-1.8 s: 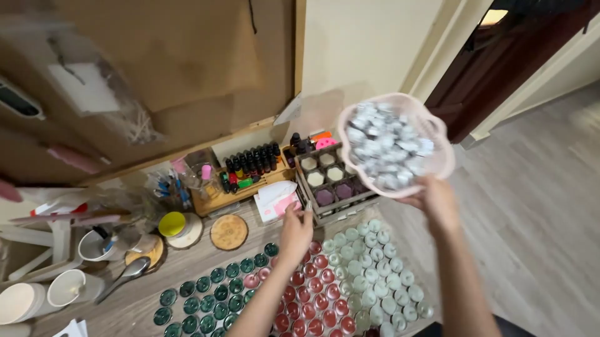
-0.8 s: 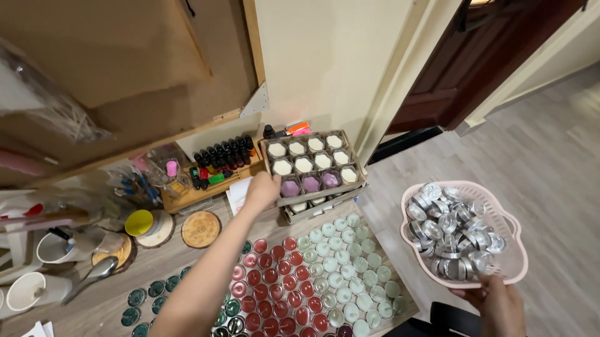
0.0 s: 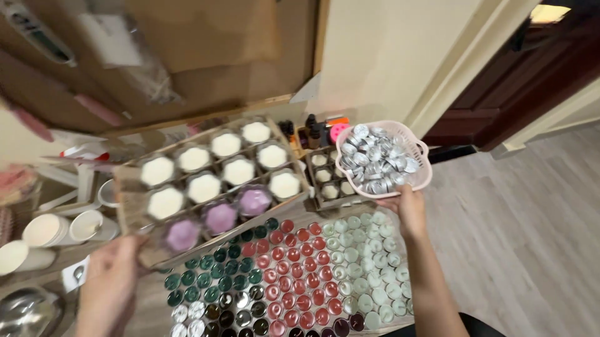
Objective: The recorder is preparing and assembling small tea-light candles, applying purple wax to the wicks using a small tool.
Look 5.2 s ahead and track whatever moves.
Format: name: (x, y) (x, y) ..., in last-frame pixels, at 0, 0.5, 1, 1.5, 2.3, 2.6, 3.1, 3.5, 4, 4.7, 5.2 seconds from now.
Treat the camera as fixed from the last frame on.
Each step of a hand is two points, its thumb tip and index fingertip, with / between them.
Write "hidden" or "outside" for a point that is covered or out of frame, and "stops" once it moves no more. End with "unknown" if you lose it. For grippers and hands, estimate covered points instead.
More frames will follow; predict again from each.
small pink basket of foil cups: (382, 159) (232, 218) (232, 218) (232, 218) (232, 218) (232, 218) (232, 218) (232, 218) hidden hidden hidden
cardboard divider tray of glass candles: (214, 185) (202, 290) outside outside outside outside stops
hexagonal glass with purple wax: (183, 235) outside outside outside outside outside outside outside outside outside outside
hexagonal glass with purple wax: (220, 218) (207, 327) outside outside outside outside stops
left hand: (137, 242)/(151, 242) outside outside outside outside outside outside outside outside outside outside
right hand: (402, 186)/(391, 186) (405, 233)/(410, 235) outside outside outside outside outside (133, 317)/(145, 297) (104, 226)/(107, 215) (143, 325)/(149, 314) outside

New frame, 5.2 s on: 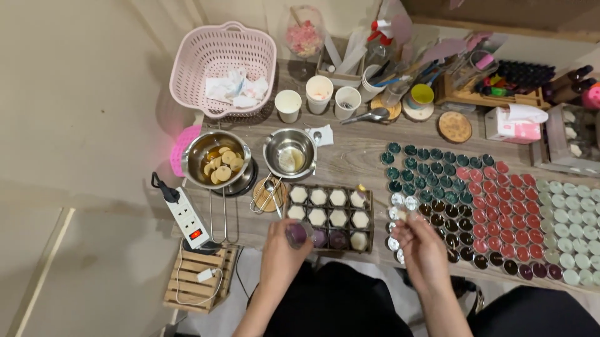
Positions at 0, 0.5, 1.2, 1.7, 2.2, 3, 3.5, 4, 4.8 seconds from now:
small gold spoon with white handle: (384, 203) (332, 158) outside outside outside (246, 25) hidden hidden hidden
hexagonal glass with purple wax: (297, 234) (302, 225) (274, 176) (267, 170) (276, 174) (279, 189) (302, 180) (283, 177) (283, 171)
left hand: (310, 239)/(290, 218) (314, 218)/(317, 215) (287, 170)/(288, 166) (277, 159)/(279, 161) (282, 158)/(292, 156) (264, 174)/(276, 167) (282, 165)/(301, 151) (264, 162)/(292, 158) (258, 158)/(281, 160)
right hand: (413, 217)/(403, 210) (381, 194)/(368, 192) (327, 184)/(324, 173) (330, 168)/(324, 165) (322, 168)/(319, 160) (331, 198)/(326, 193) (322, 183)/(331, 167) (359, 181)/(348, 182) (325, 213)/(327, 192)

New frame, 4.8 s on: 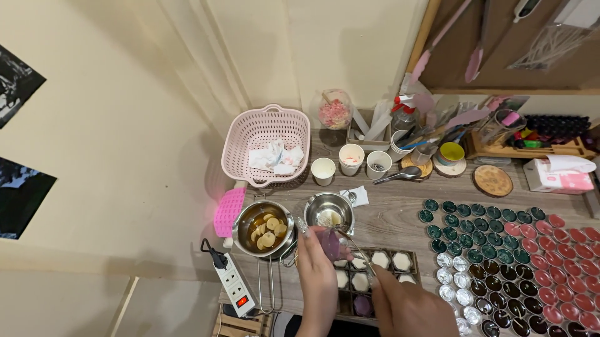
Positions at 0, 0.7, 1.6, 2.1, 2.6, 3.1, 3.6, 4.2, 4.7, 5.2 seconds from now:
small gold spoon with white handle: (361, 255) (357, 250) (362, 252) (355, 249) (351, 239) (344, 223) (334, 245) (331, 242) (345, 225) (335, 234)
hexagonal glass with purple wax: (333, 244) (336, 244) (339, 251) (334, 246) (306, 220) (294, 231) (318, 231) (316, 235) (315, 230) (314, 229)
left hand: (309, 233)/(329, 233) (318, 232)/(335, 233) (324, 232)/(341, 241) (316, 224)/(336, 236) (296, 206)/(303, 221) (278, 216)/(303, 220) (300, 217)/(322, 225) (304, 226)/(314, 228) (298, 225)/(312, 224) (296, 225)/(311, 224)
right hand: (378, 287)/(376, 263) (374, 284)/(380, 287) (378, 261)/(387, 276) (366, 260)/(381, 278) (359, 236)/(358, 249) (363, 235)/(355, 220) (354, 264)/(345, 253) (344, 259)/(340, 251) (358, 232)/(358, 236) (352, 246)/(346, 241)

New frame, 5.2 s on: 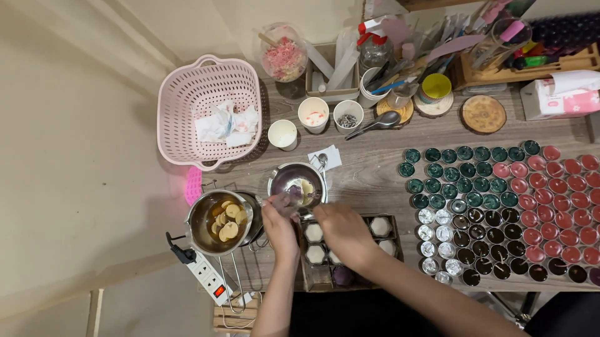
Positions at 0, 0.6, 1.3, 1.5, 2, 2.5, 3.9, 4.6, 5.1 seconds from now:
small gold spoon with white handle: (307, 211) (307, 216) (306, 218) (307, 220) (319, 215) (331, 209) (333, 203) (336, 245) (322, 256)
hexagonal glass with purple wax: (285, 204) (289, 207) (292, 208) (291, 209) (289, 231) (325, 285) stops
hexagonal glass with purple wax: (341, 275) (341, 275) (341, 275) (341, 275) (341, 275) (341, 275) (327, 282) (295, 243) (301, 254)
left hand: (264, 203)/(283, 197) (268, 203)/(285, 199) (273, 203)/(290, 200) (273, 204)/(290, 201) (297, 232)/(287, 215) (330, 301)/(318, 274) (324, 304)/(319, 265) (263, 235)/(298, 231) (277, 244)/(298, 236)
right hand: (327, 222)/(321, 217) (326, 222)/(324, 220) (326, 227)/(321, 223) (328, 229)/(322, 225) (339, 212)/(338, 209) (347, 222)/(346, 214) (344, 211)/(342, 203) (350, 269)/(356, 263) (336, 280)/(340, 274)

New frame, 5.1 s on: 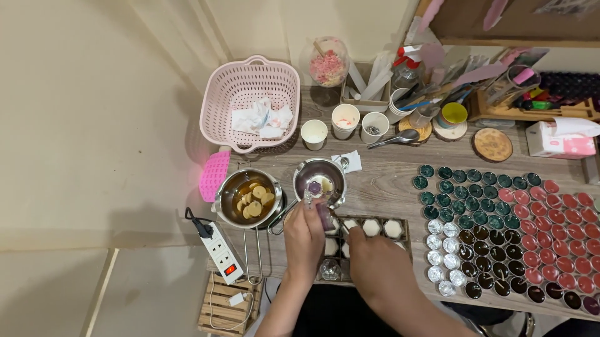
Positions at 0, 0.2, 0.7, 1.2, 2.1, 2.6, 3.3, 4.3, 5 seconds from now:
small gold spoon with white handle: (341, 225) (338, 227) (336, 231) (336, 230) (338, 196) (341, 189) (341, 189) (327, 185) (329, 177)
hexagonal glass with purple wax: (325, 217) (319, 223) (318, 231) (317, 227) (325, 190) (328, 183) (331, 184) (321, 178) (313, 179)
left hand: (308, 203)/(323, 204) (307, 207)/(321, 215) (305, 208)/(319, 219) (306, 204)/(320, 216) (313, 171)/(327, 182) (315, 168)/(329, 180) (321, 166)/(327, 170) (315, 164)/(318, 168) (301, 161)/(304, 169)
right hand: (353, 245)/(356, 242) (352, 242)/(356, 241) (347, 240)/(354, 247) (349, 232)/(354, 245) (345, 200)/(349, 208) (347, 195)/(350, 203) (344, 198)/(345, 199) (332, 193)/(330, 188) (339, 192)/(339, 192)

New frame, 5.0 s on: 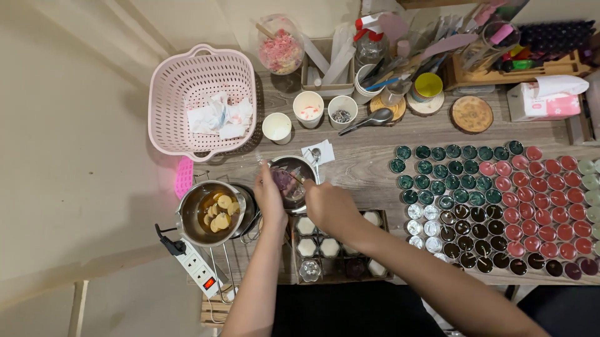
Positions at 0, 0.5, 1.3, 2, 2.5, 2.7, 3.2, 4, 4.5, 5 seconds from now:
hexagonal glass with purple wax: (283, 180) (284, 177) (284, 177) (286, 183) (288, 184) (286, 178) (283, 177) (288, 180) (290, 188) (297, 192)
left hand: (266, 162)/(274, 168) (267, 168)/(270, 170) (267, 168)/(268, 170) (268, 168)/(279, 173) (273, 165)/(284, 173) (290, 166)/(288, 171) (269, 161)/(272, 164) (272, 162)/(286, 170) (277, 172)/(291, 180) (289, 173)/(301, 184)
right hand: (311, 195)/(311, 193) (314, 202)/(310, 195) (312, 204)/(309, 191) (306, 206)/(305, 198) (308, 188)/(298, 184) (308, 188)/(307, 190) (320, 192)/(321, 189) (316, 193)/(312, 184) (317, 182)/(316, 183) (318, 183)/(316, 184)

